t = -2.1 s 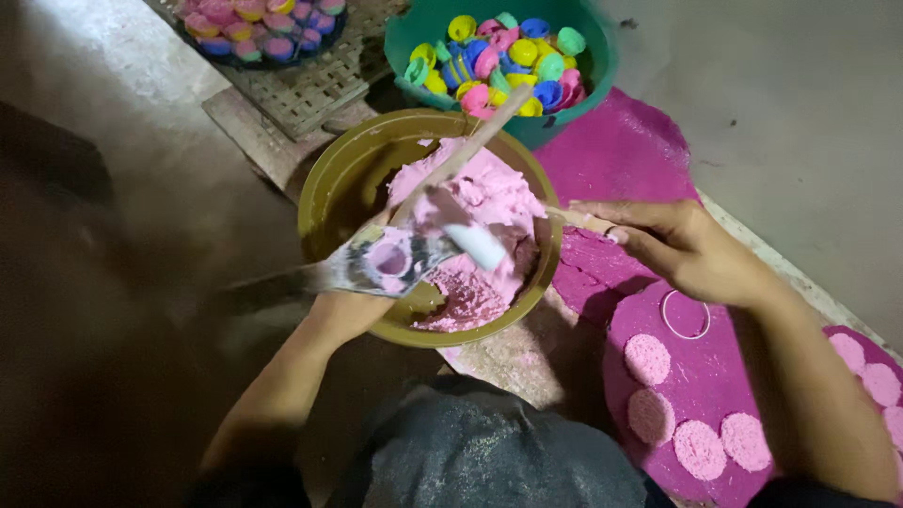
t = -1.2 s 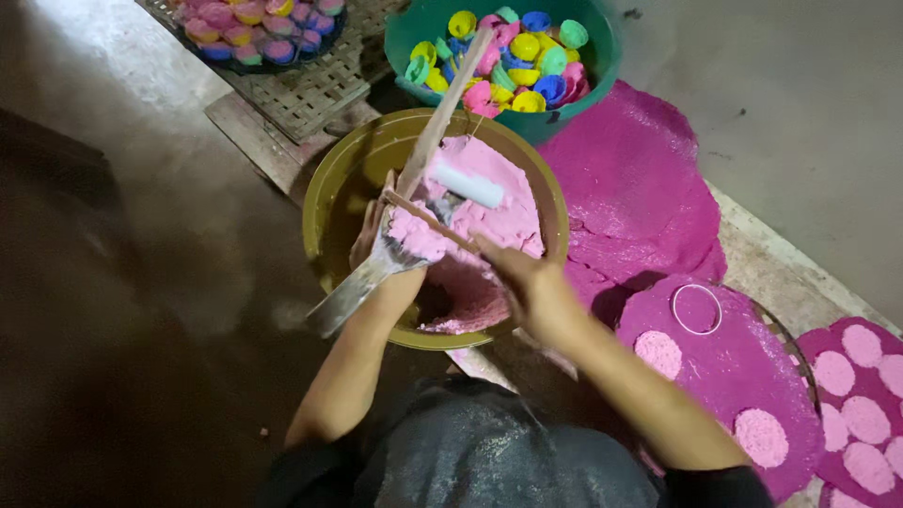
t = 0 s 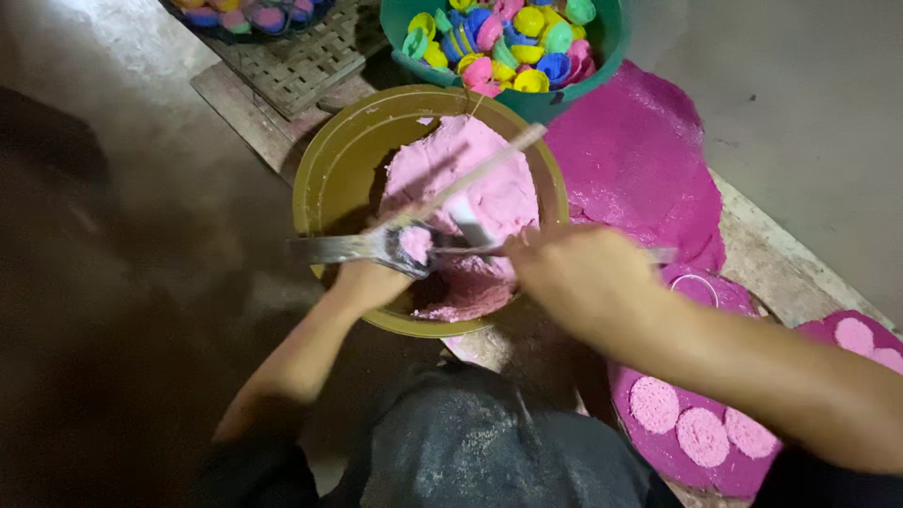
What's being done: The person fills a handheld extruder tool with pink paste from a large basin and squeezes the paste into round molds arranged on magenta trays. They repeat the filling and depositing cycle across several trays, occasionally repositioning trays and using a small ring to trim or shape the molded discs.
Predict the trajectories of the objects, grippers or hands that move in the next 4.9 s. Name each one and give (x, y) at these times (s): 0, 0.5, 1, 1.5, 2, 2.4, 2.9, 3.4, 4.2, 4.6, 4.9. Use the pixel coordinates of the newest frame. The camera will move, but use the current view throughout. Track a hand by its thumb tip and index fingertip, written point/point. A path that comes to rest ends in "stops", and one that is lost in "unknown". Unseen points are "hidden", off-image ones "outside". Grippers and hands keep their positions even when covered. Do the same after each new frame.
wooden hand extruder with brass nozzle: (406, 237) (374, 203) (384, 222) (435, 231) (418, 227) (411, 224) (402, 219) (387, 213) (550, 319) (633, 429) (718, 438)
wooden spatula: (483, 251) (487, 234) (519, 199) (503, 207) (502, 203) (490, 250) (510, 203) (449, 246) (427, 277) (418, 290) (418, 290)
left hand: (426, 253)/(429, 207) (383, 218)/(378, 184) (410, 217)/(391, 176) (462, 246)/(431, 192) (446, 246)/(406, 182) (428, 231)/(405, 171) (404, 223)/(390, 167) (408, 230)/(386, 180) (526, 338)/(535, 311) (638, 458)/(646, 441) (694, 437)/(690, 415)
right hand: (536, 266)/(533, 251) (539, 266)/(536, 246) (571, 260)/(551, 224) (536, 274)/(536, 236) (544, 271)/(537, 230) (555, 290)/(523, 255) (565, 244)/(548, 209) (522, 295)/(489, 249) (673, 310)/(668, 239) (678, 474)/(713, 427) outside/(676, 475)

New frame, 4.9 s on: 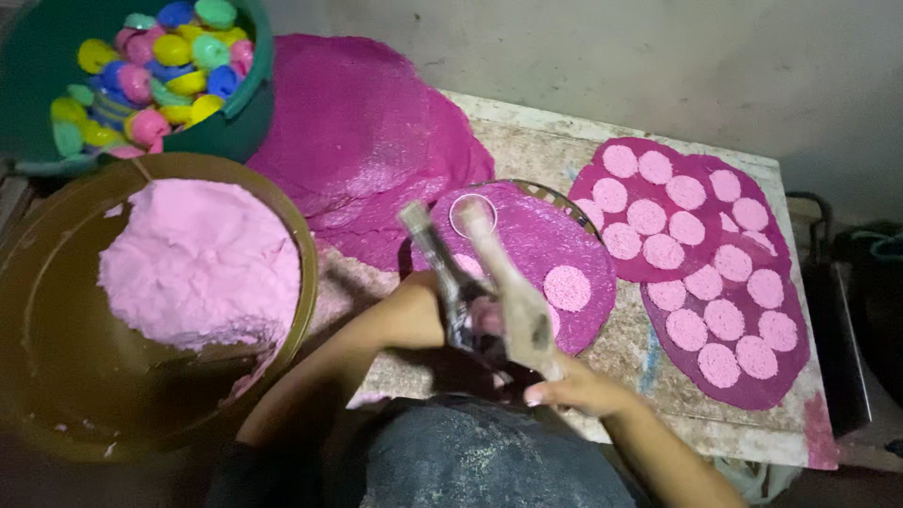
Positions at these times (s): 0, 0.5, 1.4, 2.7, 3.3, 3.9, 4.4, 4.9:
wooden hand extruder with brass nozzle: (497, 310) (662, 314) (578, 290) (480, 255) (479, 255) (465, 243) (613, 278) (642, 299)
white plastic ring: (473, 216) (473, 216) (473, 216) (473, 216) (473, 216) (473, 216) (459, 287) (458, 286)
left hand: (476, 324)/(473, 307) (431, 238)/(433, 220) (458, 301)/(449, 262) (387, 180)/(402, 188) (381, 182)/(400, 191) (371, 172)/(399, 171) (468, 315)/(465, 290) (447, 317)/(466, 306)
right hand: (529, 395)/(495, 359) (611, 382)/(617, 340) (582, 357)/(551, 338) (510, 265)/(528, 287) (503, 264)/(521, 293) (505, 271)/(502, 275) (618, 328)/(586, 308) (650, 353)/(612, 326)

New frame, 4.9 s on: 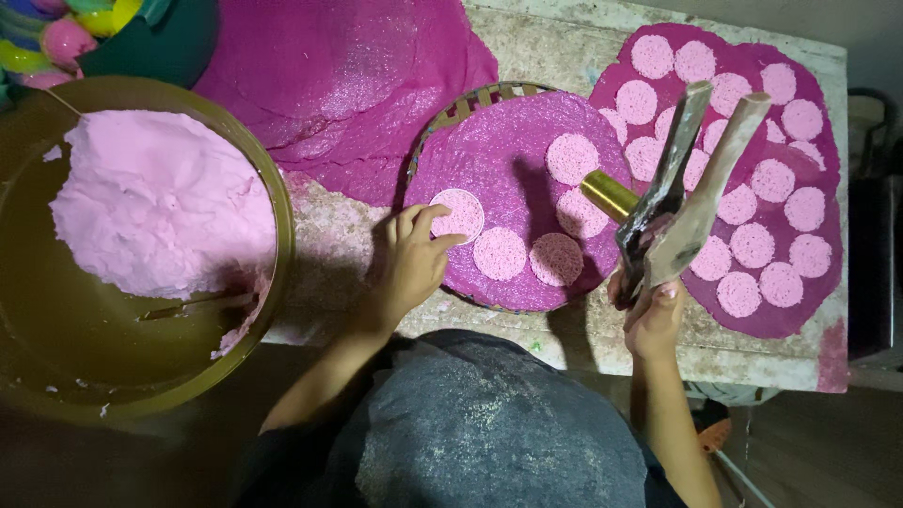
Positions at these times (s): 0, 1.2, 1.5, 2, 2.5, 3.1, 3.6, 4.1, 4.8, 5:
wooden hand extruder with brass nozzle: (667, 226) (679, 221) (679, 200) (447, 37) (348, 97) stops
white plastic ring: (456, 216) (459, 215) (459, 216) (366, 202) (347, 208) (417, 221) (357, 243) (492, 200) (492, 197) (480, 216)
round woven tray with magenta liner: (515, 198) (515, 198) (515, 198) (515, 198) (515, 198) (515, 198) (513, 199) (753, 134) (725, 154) (652, 118)
left hand: (444, 253)/(465, 241) (468, 248)/(449, 179) (467, 250)/(451, 180) (367, 236)/(351, 162) (294, 210)/(374, 181) (394, 224)/(429, 208) (373, 266)/(371, 252) (494, 176)/(510, 170) (505, 229)/(512, 212) (494, 242)/(503, 230)
right hand: (674, 296)/(630, 260) (682, 291)/(640, 254) (680, 276)/(636, 236) (441, 111)/(478, 81) (347, 150)/(352, 105) (696, 245)/(695, 210) (606, 258)/(609, 222) (766, 276)/(801, 235) (736, 290)/(765, 257) (697, 224)/(716, 191)

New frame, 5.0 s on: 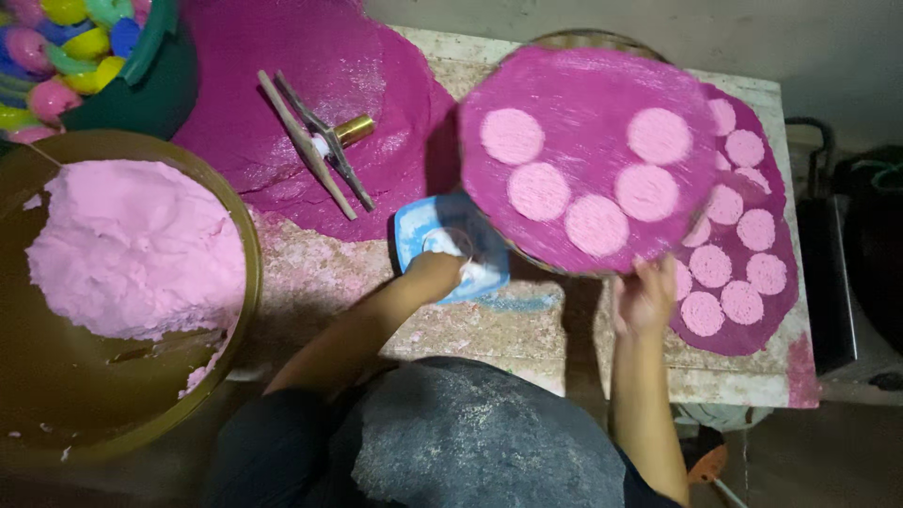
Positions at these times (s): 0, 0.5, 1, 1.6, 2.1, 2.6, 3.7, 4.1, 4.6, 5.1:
white plastic ring: (447, 250) (423, 272) (409, 262) (423, 281) (432, 258) (393, 231) (426, 257) (431, 237) (390, 227) (428, 255)
round woven tray with magenta liner: (587, 155) (443, 116) stops
left hand: (460, 273)/(469, 262) (438, 292)/(437, 282) (415, 271)/(424, 255) (420, 249)/(430, 247) (422, 237)/(430, 230) (394, 233)/(407, 219) (424, 225)/(439, 215) (438, 245)/(449, 238) (377, 223)/(393, 206) (417, 230)/(434, 224)
right hand: (640, 249)/(654, 219) (480, 160)/(481, 148) (410, 298)/(423, 254) (435, 277)/(424, 274) (438, 281)/(428, 275) (431, 265)/(436, 234) (427, 278)/(420, 276) (436, 254)/(429, 255) (411, 301)/(413, 292) (437, 280)/(432, 274)

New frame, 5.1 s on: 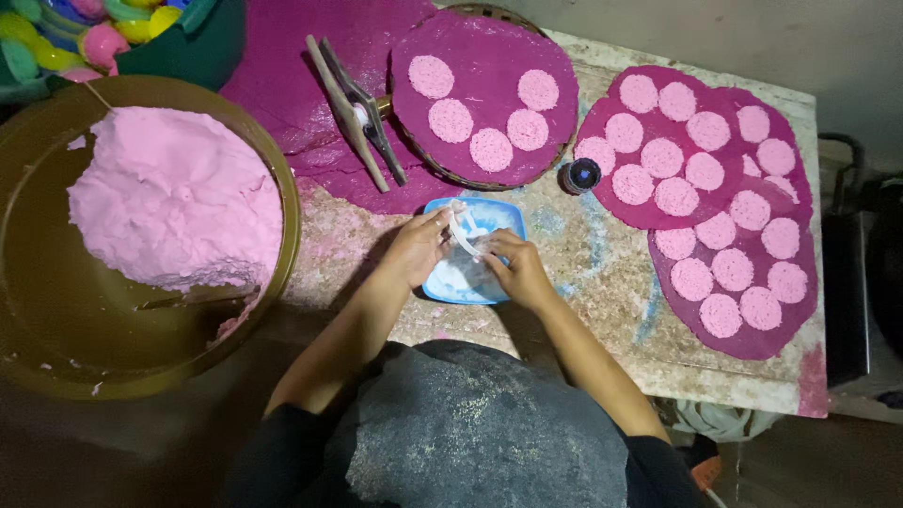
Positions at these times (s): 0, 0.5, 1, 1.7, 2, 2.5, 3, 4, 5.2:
wooden hand extruder with brass nozzle: (358, 116) (358, 116) (358, 116) (358, 116) (358, 116) (358, 116) (358, 116) (373, 8) (491, 224)
white plastic ring: (464, 230) (464, 222) (485, 217) (560, 247) (668, 228) (492, 239) (485, 236) (479, 227) (479, 227)
round woven tray with magenta liner: (484, 96) (484, 96) (484, 96) (483, 76) (481, 143) (483, 237) (482, 232) (474, 218) (474, 218)
left hand: (456, 204)/(472, 199) (470, 217)/(484, 222) (427, 158)/(449, 187) (437, 115)/(426, 96) (411, 222)/(398, 192) (412, 287)/(407, 257) (404, 277)/(399, 251) (342, 257)/(342, 238) (381, 151)/(417, 173)
right hand: (472, 255)/(467, 249) (473, 250)/(468, 239) (501, 245)/(490, 230) (565, 277)/(560, 268) (633, 269)/(626, 257) (502, 266)/(500, 259) (500, 268)/(483, 255) (382, 47)/(363, 63) (534, 232)/(551, 261)

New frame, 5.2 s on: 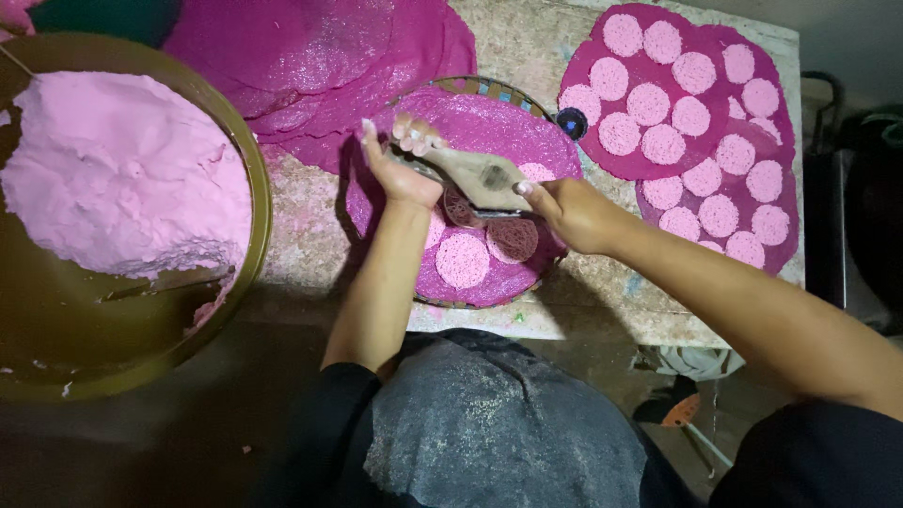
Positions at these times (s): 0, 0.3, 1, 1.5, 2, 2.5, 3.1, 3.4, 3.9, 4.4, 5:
wooden hand extruder with brass nozzle: (477, 181) (483, 152) (516, 123) (265, 420) outside outside outside outside outside outside outside
wooden spatula: (165, 284) (165, 284) (165, 284) (165, 284) hidden hidden (217, 197) (253, 211) (182, 183) (80, 203) (84, 183)
left hand: (354, 103)/(396, 126) (354, 70)/(400, 98) (479, 109)/(484, 140) (332, 365)/(343, 335) outside/(20, 332) (15, 275)/(8, 271) (21, 289)/outside (37, 274)/(16, 274) outside (120, 219)/(100, 187) (80, 215)/(43, 180)
right hand: (524, 185)/(541, 215) (527, 172)/(539, 182) (581, 159)/(590, 156) (384, 347)/(403, 320) (150, 82)/(102, 114) (131, 269)/(138, 256) (247, 180)/(249, 176) (283, 199)/(260, 208) (211, 169)/(198, 169) (101, 206)/(74, 197) (114, 182)/(110, 170)

